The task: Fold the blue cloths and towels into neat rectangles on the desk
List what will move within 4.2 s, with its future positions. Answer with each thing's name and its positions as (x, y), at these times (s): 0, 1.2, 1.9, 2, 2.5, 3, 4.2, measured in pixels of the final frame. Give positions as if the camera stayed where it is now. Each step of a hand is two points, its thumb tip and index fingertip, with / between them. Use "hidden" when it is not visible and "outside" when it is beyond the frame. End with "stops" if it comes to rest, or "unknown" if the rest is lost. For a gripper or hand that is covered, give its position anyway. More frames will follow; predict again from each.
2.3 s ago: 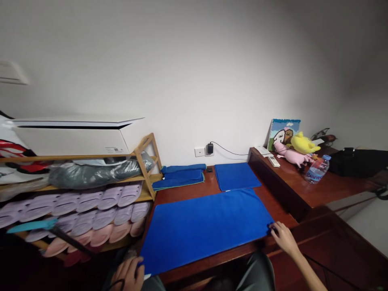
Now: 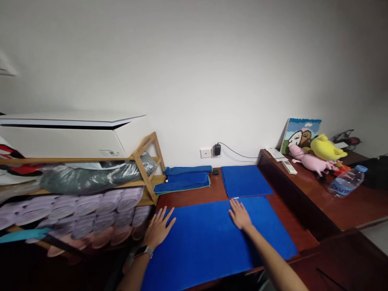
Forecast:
left hand: (174, 219)/(172, 209) (173, 219)/(172, 208) (179, 217)/(179, 206) (187, 221)/(188, 209) (175, 241)/(174, 226) (172, 237)/(171, 224) (183, 227)/(184, 214)
right hand: (230, 211)/(230, 201) (248, 207)/(248, 199) (244, 204)/(245, 196) (225, 213)/(226, 202) (231, 227)/(230, 215) (259, 222)/(259, 211) (237, 212)/(237, 202)

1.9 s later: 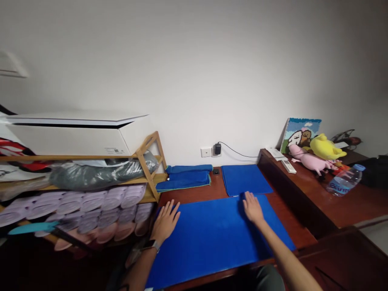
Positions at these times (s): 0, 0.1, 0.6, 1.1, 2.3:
left hand: (180, 213)/(180, 203) (188, 217)/(189, 206) (176, 236)/(175, 222) (173, 232)/(172, 219) (184, 222)/(185, 211)
right hand: (243, 202)/(244, 194) (225, 209)/(225, 199) (230, 224)/(230, 212) (258, 219)/(258, 209) (237, 209)/(237, 199)

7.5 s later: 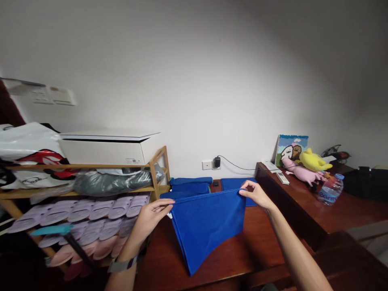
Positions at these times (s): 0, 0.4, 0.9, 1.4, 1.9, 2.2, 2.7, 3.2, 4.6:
blue towel with white tag: (207, 225) (211, 227) (205, 239) (203, 241) (199, 244) (202, 242) (202, 245) (203, 248) (201, 248)
right hand: (238, 192)/(243, 191) (252, 203)/(258, 204) (225, 187)/(229, 190) (212, 249)/(213, 233) (217, 231)/(217, 218) (217, 235)/(220, 223) (220, 219)/(223, 210) stops

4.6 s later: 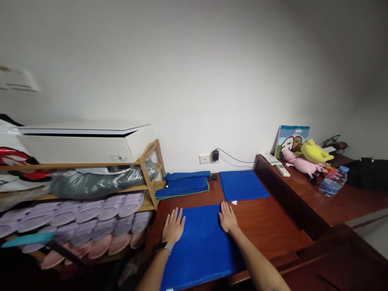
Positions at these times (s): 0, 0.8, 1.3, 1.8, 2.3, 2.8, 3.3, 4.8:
blue towel with white tag: (201, 244) (198, 243) (192, 242) (197, 240) (195, 240) (198, 239) (192, 239) (201, 242)
left hand: (183, 218)/(181, 209) (177, 231)/(173, 220) (215, 232)/(215, 220) (176, 236)/(174, 224) (220, 243)/(220, 228) (171, 266)/(166, 249) (209, 247)/(209, 231) (199, 226)/(198, 216)
right hand: (219, 213)/(221, 204) (219, 217)/(221, 207) (221, 231)/(223, 219) (221, 230)/(223, 218) (221, 241)/(222, 227) (222, 242)/(223, 228) (222, 251)/(224, 235) (219, 226)/(219, 215)

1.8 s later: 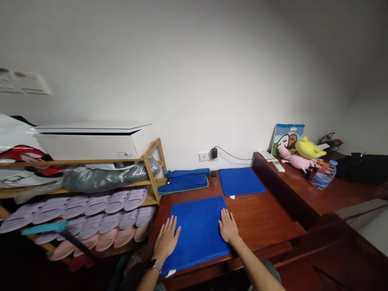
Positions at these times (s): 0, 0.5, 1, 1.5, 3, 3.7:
left hand: (178, 228)/(175, 217) (218, 233)/(218, 220) (174, 254)/(169, 239) (208, 236)/(208, 222) (199, 219)/(198, 210) (192, 217)/(190, 208)
right hand: (219, 221)/(221, 211) (219, 231)/(221, 219) (220, 232)/(222, 220) (220, 240)/(222, 226) (217, 218)/(218, 209) (216, 208)/(217, 200)

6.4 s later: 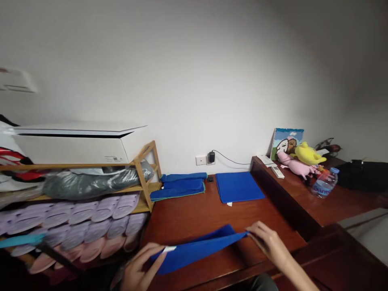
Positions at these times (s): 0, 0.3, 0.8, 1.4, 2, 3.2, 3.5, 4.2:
blue towel with white tag: (199, 248) (223, 241) (238, 171) (237, 185) (239, 189) stops
blue cloth: (179, 188) (179, 188) (179, 188) (179, 188) (179, 188) (177, 187) (176, 187) (201, 188)
left hand: (160, 256)/(164, 255) (191, 207)/(191, 209) (216, 162)/(218, 161) (221, 206)/(225, 199) (171, 224)/(173, 217) (171, 225)/(173, 216) (170, 225)/(173, 217) (193, 215)/(196, 212)
right hand: (250, 235)/(242, 232) (264, 204)/(260, 204) (262, 160)/(260, 159) (258, 199)/(256, 196) (205, 195)/(203, 196) unknown

